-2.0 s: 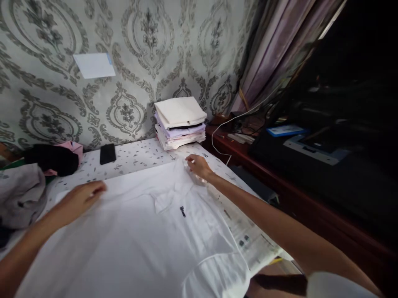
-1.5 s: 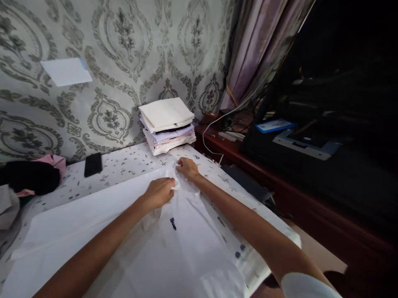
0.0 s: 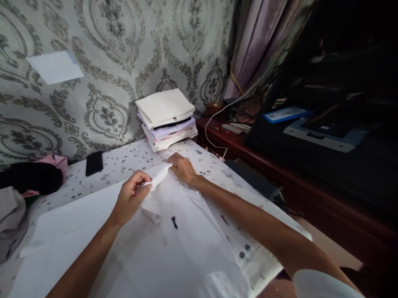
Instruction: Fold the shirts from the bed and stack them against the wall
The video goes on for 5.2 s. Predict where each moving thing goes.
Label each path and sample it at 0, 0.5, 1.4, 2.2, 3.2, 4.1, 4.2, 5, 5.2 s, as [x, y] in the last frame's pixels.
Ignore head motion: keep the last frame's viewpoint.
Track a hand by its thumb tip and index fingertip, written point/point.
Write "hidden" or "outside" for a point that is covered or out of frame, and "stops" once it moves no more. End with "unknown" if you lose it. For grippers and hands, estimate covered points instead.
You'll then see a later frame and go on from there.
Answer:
white T-shirt with small black logo: [140, 240] [141, 239] [140, 239] [134, 245] [120, 264] [117, 266] [115, 270] [131, 246] [126, 250]
left hand: [152, 184]/[149, 185] [170, 181]/[167, 183] [159, 181]/[160, 182] [141, 182]/[144, 181] [139, 218]/[144, 217] [137, 224]/[143, 228] [139, 232]/[149, 223] [60, 218]/[57, 208] [54, 220]/[53, 212]
right hand: [171, 165]/[165, 163] [178, 158]/[174, 157] [178, 158]/[177, 159] [180, 158]/[177, 157] [183, 210]/[170, 211] [192, 211]/[195, 216] [189, 218]/[191, 218] [161, 172]/[166, 164] [163, 171]/[164, 164]

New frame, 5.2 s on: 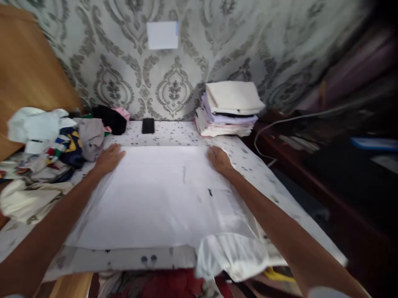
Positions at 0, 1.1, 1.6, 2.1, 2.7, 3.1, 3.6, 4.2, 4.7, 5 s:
white T-shirt with small black logo: [162, 195] [161, 195] [160, 175] [167, 171] [173, 168] [177, 170] [178, 167] [177, 168] [173, 170] [171, 171]
right hand: [209, 151]/[209, 147] [257, 276]/[244, 274] [249, 161]/[248, 165] [248, 184]/[245, 180] [254, 195]/[248, 184] [250, 193]/[246, 179] [258, 188]/[252, 181] [253, 191]/[245, 182] [225, 166]/[218, 165] [206, 151]/[205, 147]

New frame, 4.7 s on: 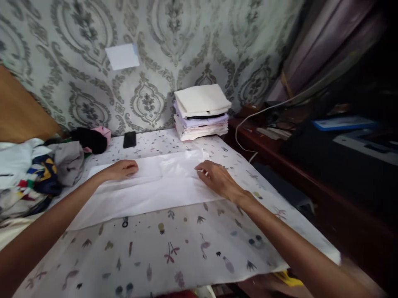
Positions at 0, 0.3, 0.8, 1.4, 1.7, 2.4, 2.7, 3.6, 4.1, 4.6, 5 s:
white T-shirt with small black logo: [149, 182] [151, 184] [149, 184] [150, 184] [149, 184] [144, 184] [141, 184] [139, 184] [140, 186] [144, 183] [143, 182]
left hand: [139, 169]/[135, 171] [103, 191]/[98, 193] [90, 190]/[89, 189] [80, 196]/[76, 193] [78, 199]/[76, 196] [153, 165]/[152, 162] [166, 163]/[168, 159] [172, 176]/[174, 167] [172, 174]/[174, 167] [205, 172]/[209, 177] [198, 159]/[200, 157]
right hand: [199, 170]/[194, 170] [185, 157]/[185, 153] [189, 157]/[189, 156] [191, 156]/[189, 153] [188, 155]/[189, 147] [196, 159]/[194, 152] [197, 160]/[194, 153] [185, 169]/[185, 160] [227, 181]/[227, 190] [226, 196]/[228, 197] [228, 194]/[230, 198]

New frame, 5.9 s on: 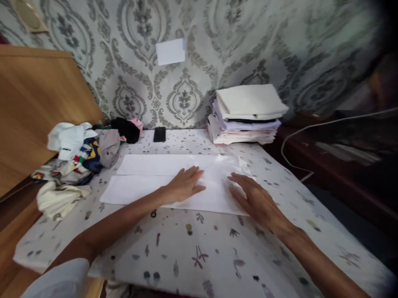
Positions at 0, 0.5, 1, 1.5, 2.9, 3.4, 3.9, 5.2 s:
white T-shirt with small black logo: [179, 182] [179, 181] [178, 182] [178, 181] [180, 183] [182, 183] [186, 181] [204, 181]
left hand: [204, 187]/[206, 174] [122, 170]/[126, 169] [114, 171]/[118, 174] [115, 174]/[121, 172] [118, 172]/[116, 174] [123, 168]/[118, 172] unknown
right hand: [230, 187]/[226, 179] [206, 180]/[206, 170] [206, 180]/[207, 169] [206, 180]/[207, 170] [120, 188]/[124, 174] [120, 185]/[125, 173] [136, 161]/[134, 159] [193, 156]/[178, 154]

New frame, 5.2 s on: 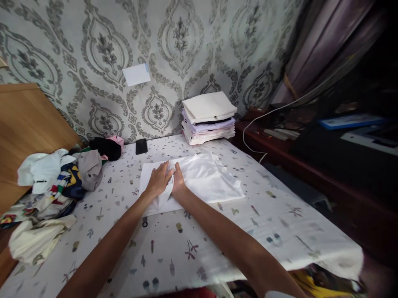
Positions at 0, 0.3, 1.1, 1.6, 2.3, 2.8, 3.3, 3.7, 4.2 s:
left hand: [171, 169]/[169, 162] [169, 167]/[168, 162] [167, 177]/[162, 183] [177, 202]/[177, 203] [169, 169]/[176, 165] [164, 167]/[162, 164] [168, 170]/[174, 164] [171, 176]/[177, 174] [173, 197]/[173, 180]
right hand: [174, 161]/[160, 162] [171, 158]/[159, 160] [182, 161]/[181, 162] [187, 171]/[184, 173] [182, 171]/[178, 172] [180, 174]/[175, 171] [181, 174]/[177, 174] [178, 177]/[180, 184] [167, 173]/[163, 167]

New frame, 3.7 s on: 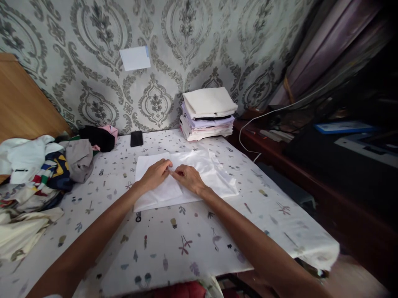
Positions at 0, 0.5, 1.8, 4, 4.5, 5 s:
white T-shirt with small black logo: [183, 178] [184, 177] [186, 179] [211, 177] [205, 172] [205, 174]
left hand: [167, 171]/[173, 169] [169, 192]/[169, 176] [144, 158]/[142, 158] [202, 151]/[199, 152] [208, 170]/[207, 157] [211, 172]/[208, 162]
right hand: [174, 173]/[176, 179] [163, 168]/[159, 161] [157, 166]/[161, 158] unknown

